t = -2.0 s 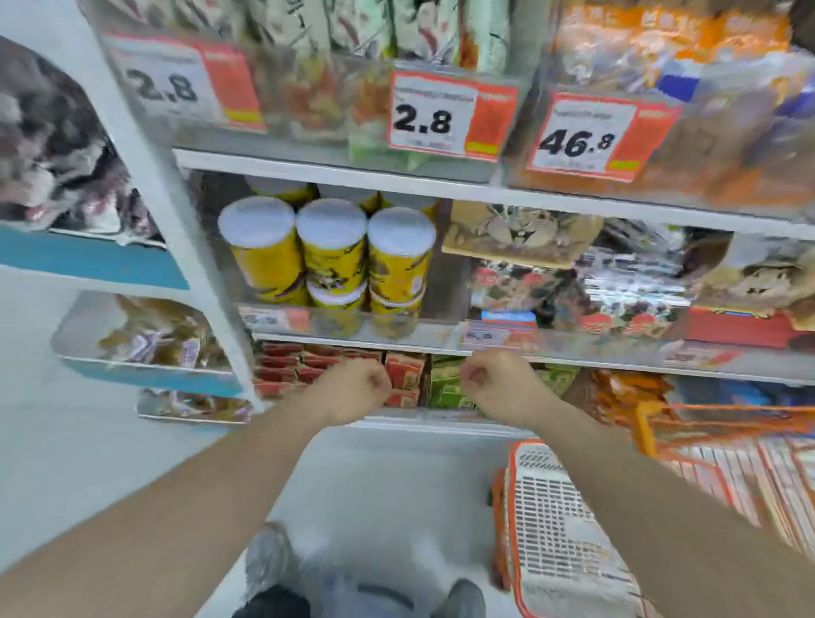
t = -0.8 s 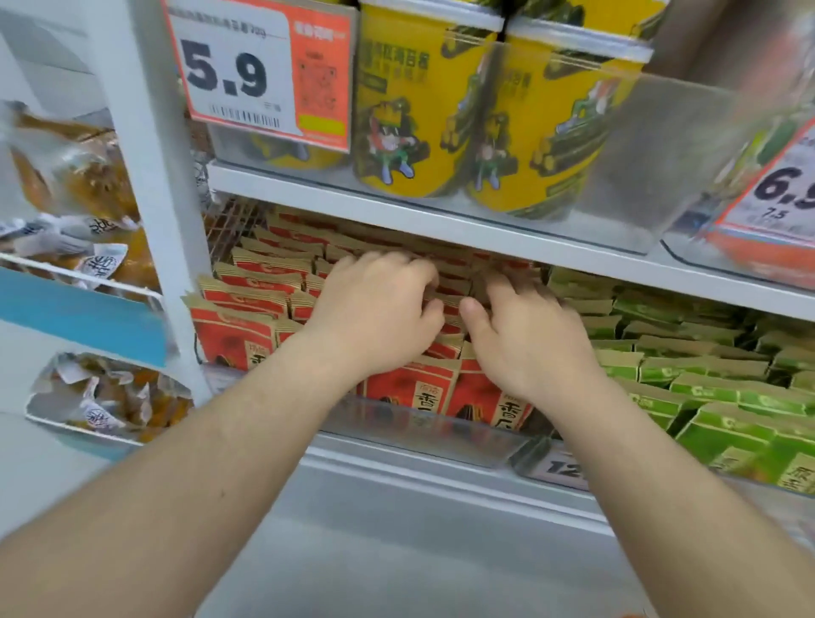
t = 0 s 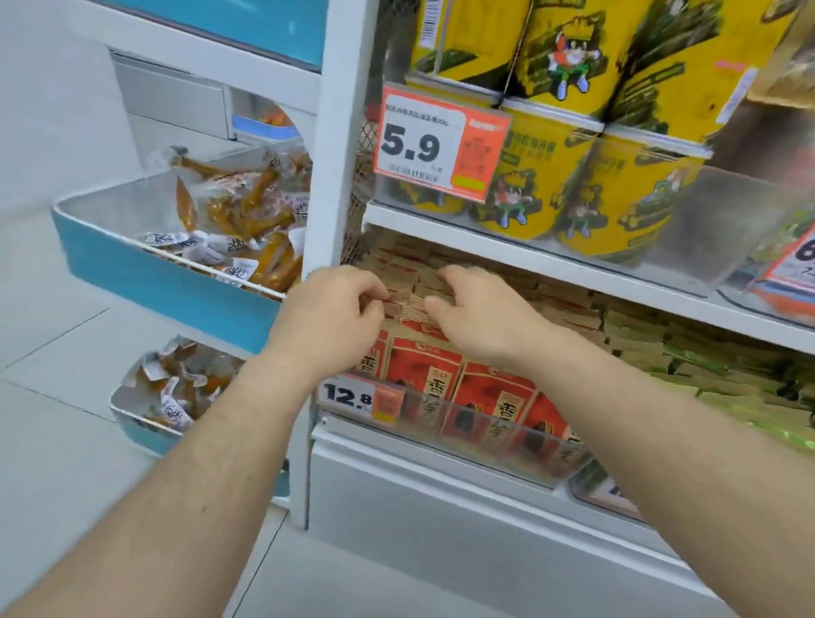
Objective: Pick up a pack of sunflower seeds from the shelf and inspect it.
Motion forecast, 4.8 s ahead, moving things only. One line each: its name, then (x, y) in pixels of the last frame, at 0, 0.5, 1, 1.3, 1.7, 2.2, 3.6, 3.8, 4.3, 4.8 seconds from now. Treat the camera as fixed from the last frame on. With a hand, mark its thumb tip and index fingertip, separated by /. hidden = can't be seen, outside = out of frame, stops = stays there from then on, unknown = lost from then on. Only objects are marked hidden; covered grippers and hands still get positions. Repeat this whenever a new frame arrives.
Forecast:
red sunflower seed pack: hidden hidden hidden hidden hidden hidden (383, 303) (402, 320) (425, 349) (473, 428)
left hand: (376, 294)/(387, 291) (357, 298)/(371, 299) (357, 294)/(372, 296) (355, 288)/(372, 289) (357, 290)/(373, 291) (359, 284)/(376, 286) (367, 327)/(373, 306) (375, 334)/(391, 319) (397, 285)/(415, 286) (454, 332)/(487, 349)
right hand: (423, 294)/(439, 270) (379, 291)/(388, 306) (369, 270)/(385, 293) (371, 272)/(390, 270) (373, 269)/(393, 279) (393, 261)/(393, 270) (383, 365)/(398, 351) (408, 365)/(406, 355) (454, 279)/(518, 216) (504, 334)/(497, 363)

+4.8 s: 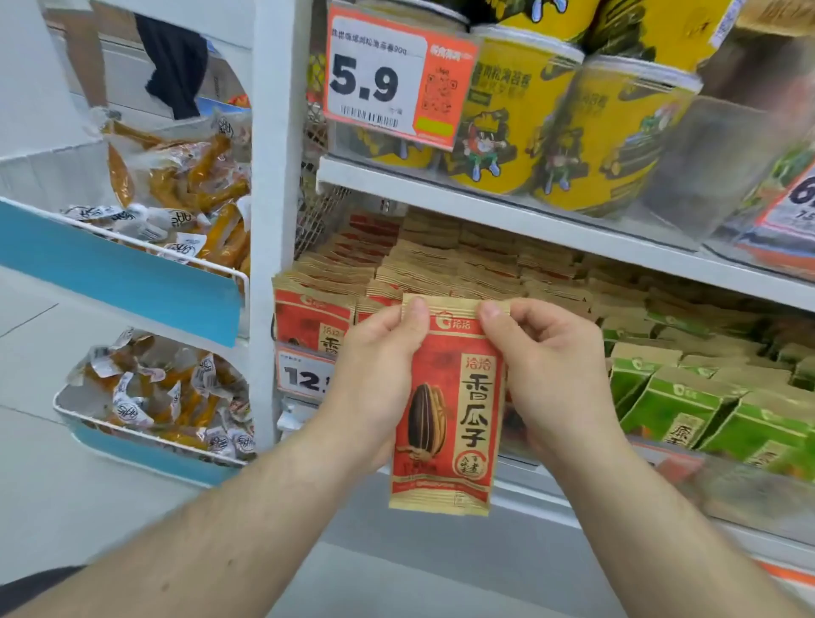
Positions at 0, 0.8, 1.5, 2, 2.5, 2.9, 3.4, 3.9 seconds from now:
red sunflower seed pack: (447, 405) (470, 383) (424, 328) (463, 365) (442, 385) (464, 427) (459, 366) (454, 352)
left hand: (423, 299)/(461, 317) (485, 343)/(489, 334) (421, 286)/(431, 288) (460, 306)/(452, 294) (426, 320)/(446, 317) (445, 330)/(481, 347) (434, 313)/(450, 312) (385, 271)/(447, 309)
right hand: (479, 299)/(471, 330) (512, 314)/(505, 346) (472, 448)/(440, 353) (462, 410)/(429, 347) (445, 366)/(493, 332) (514, 332)/(505, 368) (485, 400)/(456, 377) (471, 385)/(438, 369)

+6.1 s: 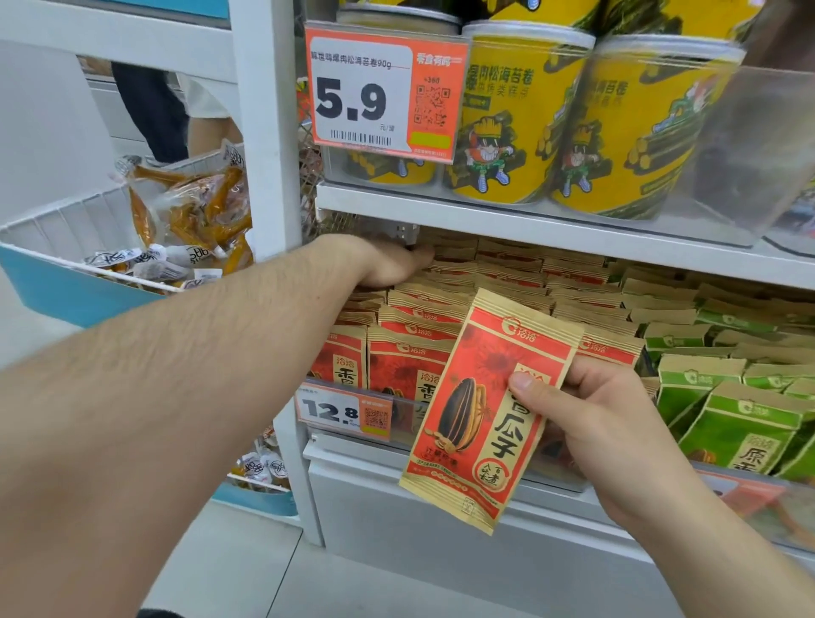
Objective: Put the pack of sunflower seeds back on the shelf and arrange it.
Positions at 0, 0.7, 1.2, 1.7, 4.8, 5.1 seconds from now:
red sunflower seed pack: (490, 408) (494, 415) (536, 356) (406, 271) (376, 240) (374, 241)
red sunflower seed pack: hidden hidden hidden hidden (197, 320) (159, 326)
left hand: (434, 250)/(400, 243) (427, 269)/(385, 256) (415, 294)/(376, 289) (417, 295)/(399, 266) (95, 308)/(118, 296) (43, 282)/(68, 276)
right hand: (509, 376)/(499, 380) (512, 382)/(502, 382) (564, 354)/(551, 346) (434, 294)/(422, 244) (388, 264)/(392, 264) (366, 253)/(382, 253)

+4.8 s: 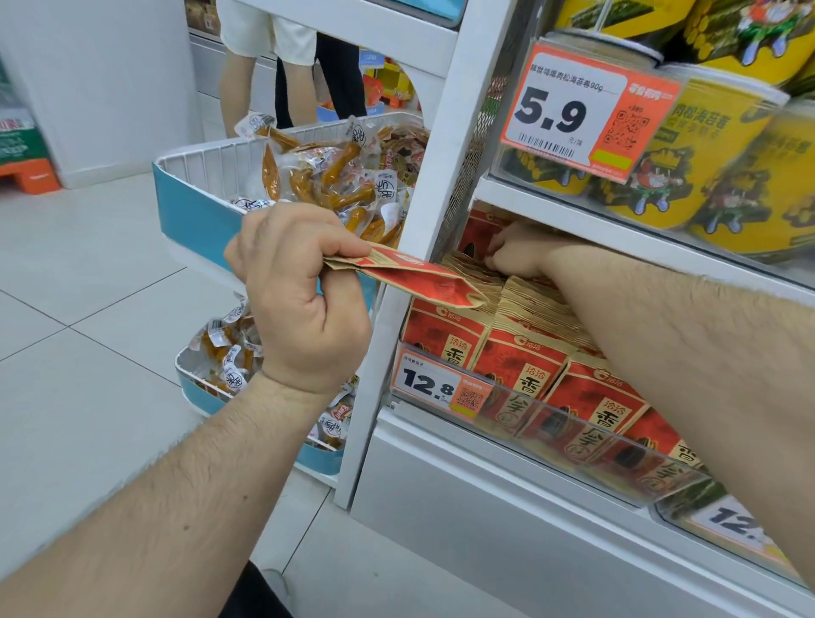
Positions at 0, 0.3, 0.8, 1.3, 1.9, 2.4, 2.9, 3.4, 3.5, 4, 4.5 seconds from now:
red sunflower seed pack: (480, 237) (485, 237) (518, 247) stops
red sunflower seed pack: (405, 274) (406, 272) (438, 402) (518, 442) (548, 473) (541, 375) (536, 373) (540, 368) (558, 390) (521, 410) (550, 472)
left hand: (326, 246)/(357, 241) (326, 218)/(364, 217) (461, 286)/(445, 311) (514, 360)/(519, 354) (546, 392)/(548, 377) (542, 361)/(543, 343) (534, 349)/(530, 338) (538, 347)/(537, 335) (556, 369)/(554, 356) (522, 400)/(545, 383) (556, 408)/(571, 407)
right hand: (489, 261)/(488, 262) (481, 247)/(486, 249) (518, 265)/(494, 293) (562, 358)/(567, 383) (584, 366)/(585, 400) (568, 402)/(564, 420) (580, 464)/(541, 432) (574, 492)/(532, 403) (577, 473)/(534, 400) (534, 459)/(572, 449) (589, 380)/(580, 416)

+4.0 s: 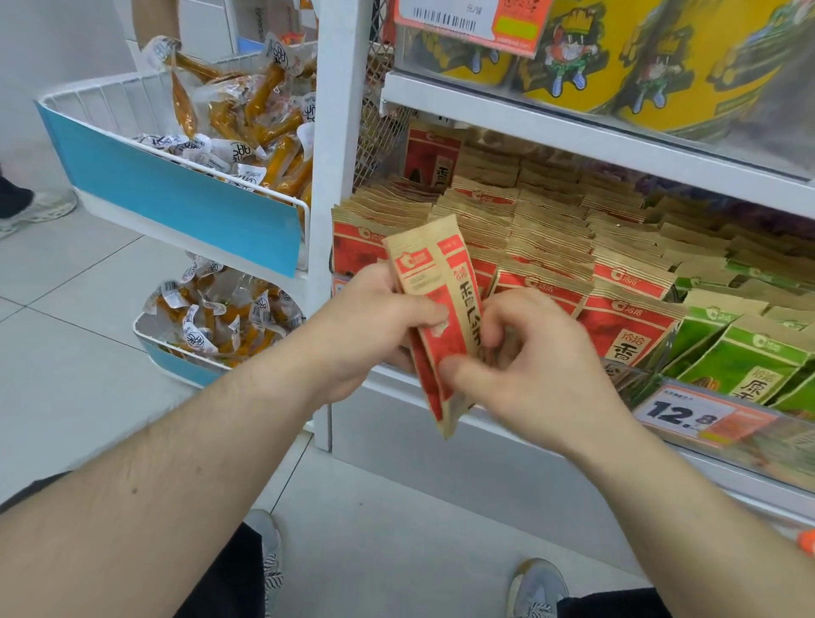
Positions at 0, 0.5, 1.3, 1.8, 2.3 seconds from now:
red sunflower seed pack: (439, 321) (470, 378) (458, 310) (449, 298) (465, 281)
left hand: (444, 313)/(466, 293) (468, 312)/(491, 314) (443, 271)/(467, 275) (456, 310)/(467, 271) (450, 282)/(454, 261)
right hand: (447, 364)/(490, 353) (507, 283)/(500, 321) (505, 349)/(479, 337) (487, 333)/(463, 320) (451, 317)/(416, 329)

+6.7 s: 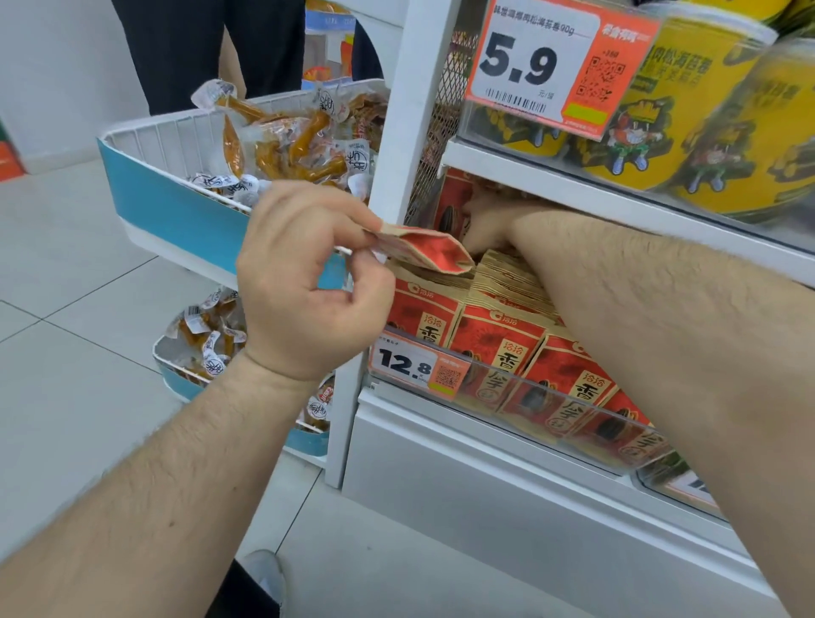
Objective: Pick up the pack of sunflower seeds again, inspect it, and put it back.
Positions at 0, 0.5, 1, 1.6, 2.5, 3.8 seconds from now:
red sunflower seed pack: hidden (454, 207) (453, 214) (453, 214) (447, 215) (496, 240)
red sunflower seed pack: hidden hidden (350, 324) (376, 364) (391, 372) (519, 454)

